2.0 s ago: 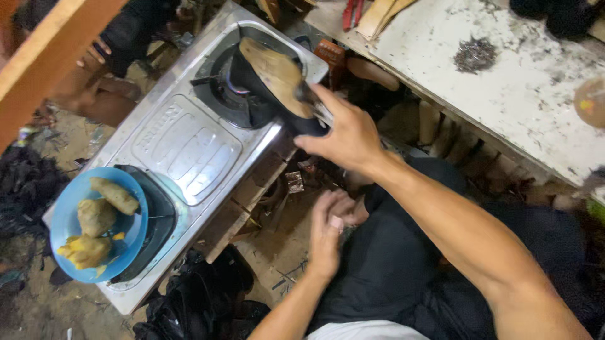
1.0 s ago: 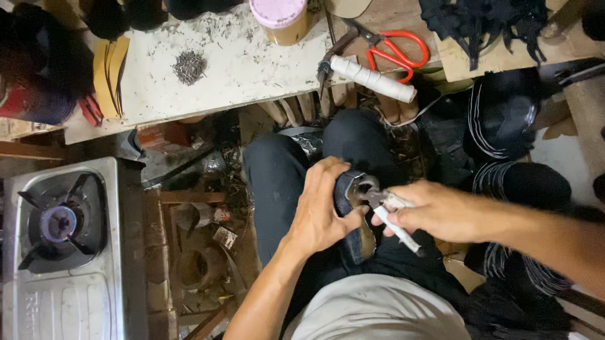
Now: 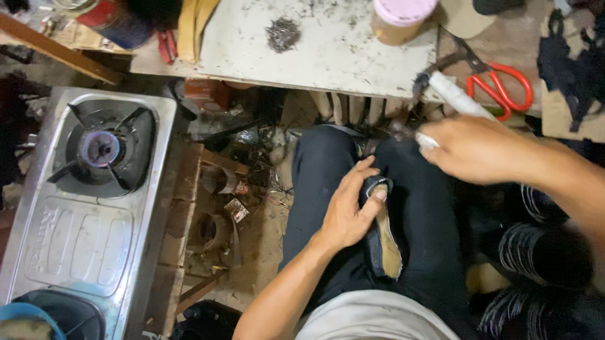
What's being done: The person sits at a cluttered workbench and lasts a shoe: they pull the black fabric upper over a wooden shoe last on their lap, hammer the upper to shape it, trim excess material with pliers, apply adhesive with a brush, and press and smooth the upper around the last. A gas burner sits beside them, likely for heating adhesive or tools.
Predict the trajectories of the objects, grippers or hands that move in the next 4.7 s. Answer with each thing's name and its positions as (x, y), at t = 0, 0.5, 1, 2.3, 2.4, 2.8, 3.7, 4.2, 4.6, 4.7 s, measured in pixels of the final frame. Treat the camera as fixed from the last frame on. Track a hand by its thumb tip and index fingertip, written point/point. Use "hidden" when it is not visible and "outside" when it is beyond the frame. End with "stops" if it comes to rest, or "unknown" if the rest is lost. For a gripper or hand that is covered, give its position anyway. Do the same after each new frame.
black shoe upper on a last: (384, 229) (374, 227) (389, 235) (400, 248) (396, 247) (390, 240) (401, 237) (409, 240) (412, 245) (414, 247)
white-handled lasting pliers: (421, 138) (330, 34) (432, 227) (423, 227) (411, 228) (490, 265) (427, 221) (433, 219) (441, 226) (438, 226)
left hand: (381, 197)/(374, 173) (364, 190)/(366, 173) (376, 179)/(392, 183) (391, 191)/(403, 199) (386, 187)/(398, 196) (371, 182)/(386, 192) (409, 210)/(418, 176) (417, 217)/(427, 183) (419, 214)/(426, 188) (420, 217)/(428, 188)
right hand: (420, 152)/(423, 143) (333, 46)/(330, 38) (431, 239)/(409, 228) (418, 238)/(427, 246) (404, 233)/(413, 237) (468, 253)/(451, 237) (432, 236)/(427, 199) (447, 237)/(444, 202) (444, 249)/(436, 214) (448, 250)/(442, 208)

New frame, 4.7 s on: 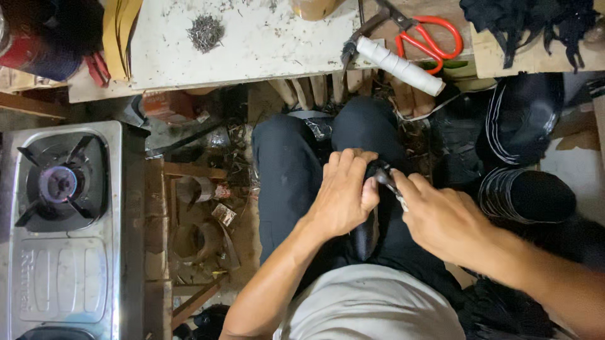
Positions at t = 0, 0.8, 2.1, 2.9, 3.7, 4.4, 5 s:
black shoe upper on a last: (369, 215) (359, 223) (352, 210) (354, 210) (303, 174) (308, 177) (308, 171)
white-handled lasting pliers: (394, 190) (375, 204) (379, 223) (358, 199) (333, 197) (335, 204) (332, 196)
left hand: (369, 186)/(372, 156) (352, 187)/(360, 170) (324, 152)/(343, 157) (325, 153)/(344, 159) (270, 165)/(284, 155) (281, 188)/(289, 180) (291, 188)/(291, 168)
right hand: (407, 211)/(395, 172) (381, 220)/(381, 194) (376, 220)/(377, 208) (365, 209)/(377, 206) (343, 208)/(339, 212) (349, 197)/(330, 205) (350, 202)/(326, 168)

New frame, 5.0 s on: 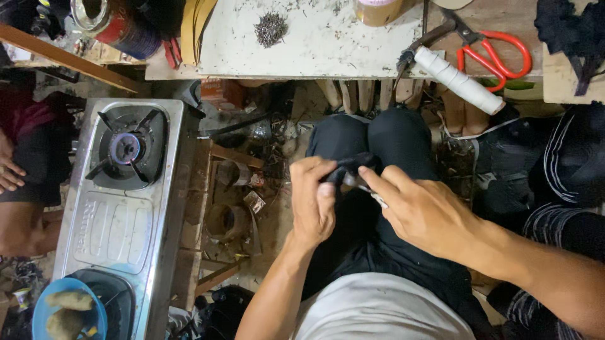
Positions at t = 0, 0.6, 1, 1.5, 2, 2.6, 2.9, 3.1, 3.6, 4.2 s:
black shoe upper on a last: (348, 170) (350, 180) (350, 182) (338, 179) (374, 158) (367, 154) (367, 157) stops
white-handled lasting pliers: (372, 194) (358, 218) (360, 226) (393, 261) (413, 264) stops
hammer with white wrapped handle: (445, 74) (445, 74) (445, 74) (445, 74) (445, 74) (434, 68) (447, 195) (368, 183) (398, 229) (386, 185)
left hand: (330, 183)/(332, 165) (336, 197)/(335, 174) (338, 207)/(340, 180) (296, 187)/(304, 169) (343, 188)/(328, 143) (341, 186)/(333, 156) (343, 188)/(320, 147) stops
right hand: (384, 208)/(365, 170) (365, 233)/(360, 201) (363, 240)/(360, 215) (406, 272)/(391, 248) (413, 231)/(408, 207) (443, 87)/(452, 63) (400, 185)/(400, 180) (371, 213)/(369, 193) (361, 219)/(361, 203) (379, 202)/(382, 185)

